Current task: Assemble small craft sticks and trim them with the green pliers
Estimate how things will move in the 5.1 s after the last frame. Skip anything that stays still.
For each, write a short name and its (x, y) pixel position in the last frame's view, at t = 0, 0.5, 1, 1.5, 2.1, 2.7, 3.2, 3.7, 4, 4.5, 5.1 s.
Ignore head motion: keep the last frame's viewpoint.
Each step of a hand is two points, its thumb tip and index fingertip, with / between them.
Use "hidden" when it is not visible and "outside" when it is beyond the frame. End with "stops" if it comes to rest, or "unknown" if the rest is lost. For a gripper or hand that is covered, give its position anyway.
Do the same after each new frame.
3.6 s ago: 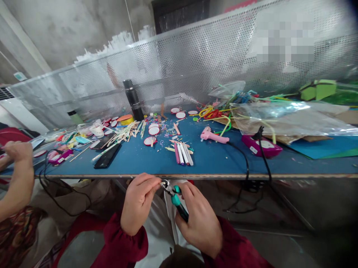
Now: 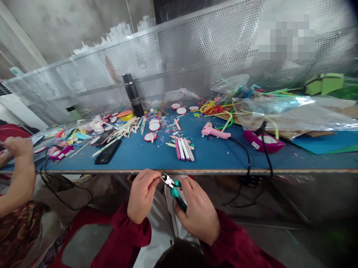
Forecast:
green-handled cutting pliers: (174, 191) (174, 191) (174, 190) (173, 187) (176, 183) (184, 185) (180, 191) (168, 146) (160, 145) stops
thin wooden craft stick: (160, 176) (160, 176) (160, 175) hidden hidden hidden hidden hidden hidden (131, 136) (129, 136)
left hand: (158, 177)/(163, 178) (158, 177)/(163, 178) (158, 175)/(162, 178) (159, 175)/(162, 183) (156, 170)/(157, 179) (150, 172)/(144, 184) (149, 168)/(146, 180) (133, 137)/(135, 149) (132, 137)/(135, 150) (128, 133)/(134, 148) (126, 133)/(133, 150)
right hand: (180, 204)/(174, 185) (180, 202)/(176, 191) (181, 206)/(176, 195) (179, 200)/(177, 192) (182, 199)/(177, 189) (186, 202)/(179, 184) (181, 209)/(179, 201) (162, 160)/(159, 146) (157, 156)/(155, 147) stops

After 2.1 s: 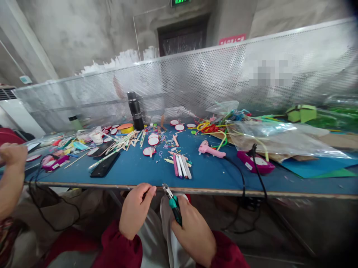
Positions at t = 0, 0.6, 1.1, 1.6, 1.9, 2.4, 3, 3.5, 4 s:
green-handled cutting pliers: (173, 202) (181, 205) (177, 211) (167, 163) (159, 161) stops
left hand: (154, 186)/(154, 197) (147, 189)/(141, 201) (147, 185)/(143, 198) (134, 151)/(134, 163) (133, 151)/(133, 165) (129, 147)/(133, 163) (127, 147)/(131, 164) (126, 148)/(133, 164) (135, 150)/(139, 162)
right hand: (179, 220)/(174, 209) (182, 224)/(176, 204) (177, 232)/(175, 223) (160, 176)/(158, 162) (155, 172)/(154, 163) stops

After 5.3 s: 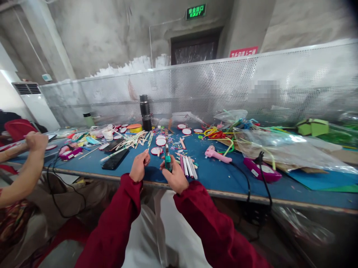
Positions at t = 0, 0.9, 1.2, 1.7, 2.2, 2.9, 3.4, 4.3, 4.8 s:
green-handled cutting pliers: (168, 159) (167, 159) (167, 159) (167, 158) (169, 155) (169, 185) (169, 189) stops
thin wooden craft stick: (149, 147) hidden hidden hidden (153, 153) (160, 167) (159, 171) stops
left hand: (147, 149)/(146, 163) (146, 149)/(144, 164) (148, 150)/(145, 164) (149, 151)/(145, 165) (150, 149)/(153, 158) (159, 166)/(159, 173) (158, 171)/(160, 177) (159, 174)/(160, 180) (159, 172)/(162, 173)
right hand: (164, 170)/(162, 161) (164, 171)/(161, 161) (164, 171)/(162, 161) (164, 170)/(162, 160) (165, 167)/(163, 159) (171, 204)/(166, 177) (172, 205)/(169, 176) (172, 207)/(167, 194) (171, 205)/(167, 190)

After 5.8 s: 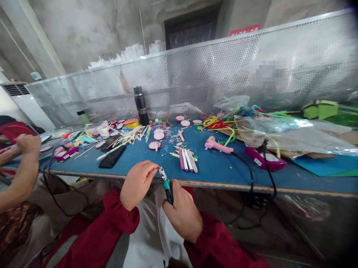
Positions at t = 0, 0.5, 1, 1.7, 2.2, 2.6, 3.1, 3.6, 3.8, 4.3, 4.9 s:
green-handled cutting pliers: (167, 185) (167, 186) (167, 185) (166, 181) (166, 179) (166, 177) (167, 174) (165, 175) stops
left hand: (157, 168)/(160, 171) (157, 168)/(158, 175) (157, 167)/(156, 176) (155, 164)/(155, 172) (155, 164)/(153, 172) (156, 162)/(155, 170) stops
right hand: (170, 200)/(167, 191) (170, 203)/(166, 183) (170, 200)/(168, 191) (166, 200)/(166, 192) (167, 198)/(162, 188) (164, 190)/(163, 183) (166, 187)/(163, 181) (166, 187)/(162, 182) (165, 186)/(163, 183) (164, 186)/(162, 183) (164, 181)/(158, 180)

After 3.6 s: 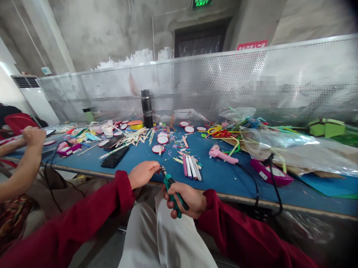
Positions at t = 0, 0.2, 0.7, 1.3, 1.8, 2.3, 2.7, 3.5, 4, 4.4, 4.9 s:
green-handled cutting pliers: (168, 181) (168, 180) (167, 181) (166, 180) (176, 175) (175, 175) (180, 178) (211, 165) (213, 165) (215, 165) (218, 166)
thin wooden craft stick: hidden hidden hidden hidden hidden (138, 160) (138, 160) (148, 159) (146, 157) (141, 157) (141, 157)
left hand: (160, 167)/(157, 175) (160, 167)/(156, 174) (161, 168)/(156, 175) (160, 166)/(156, 173) (157, 161)/(157, 164) (166, 162)/(162, 169) (165, 165)/(164, 170) (152, 160)/(154, 159) (143, 154)/(144, 155) (222, 230)/(224, 219) (168, 167)/(167, 170)
right hand: (169, 194)/(165, 188) (169, 192)/(166, 189) (168, 192)/(165, 189) (168, 187)/(161, 186) (177, 192)/(175, 184) (184, 187)/(183, 175) (190, 187)/(189, 168) (213, 167)/(221, 157) (189, 141)/(188, 141) (190, 138)/(192, 143) (219, 174)/(214, 173)

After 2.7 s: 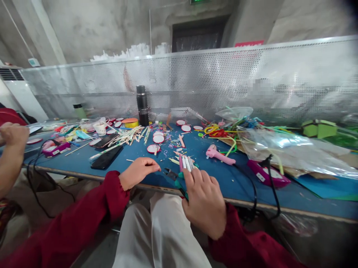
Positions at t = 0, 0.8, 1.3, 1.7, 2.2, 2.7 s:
green-handled cutting pliers: (176, 179) (208, 166) (210, 166) (212, 166) stops
thin wooden craft stick: (131, 161) (142, 159) (140, 157) (134, 156) stops
left hand: (160, 166)/(159, 171) (146, 160)/(149, 159) (137, 154)/(138, 154) (220, 239)/(222, 226) (163, 168)/(162, 171) (161, 167)/(160, 171)
right hand: (186, 190)/(185, 169) (210, 167)/(218, 157) (186, 141)/(185, 141) (187, 138)/(188, 142) (217, 176)/(212, 174) (216, 175)/(211, 174)

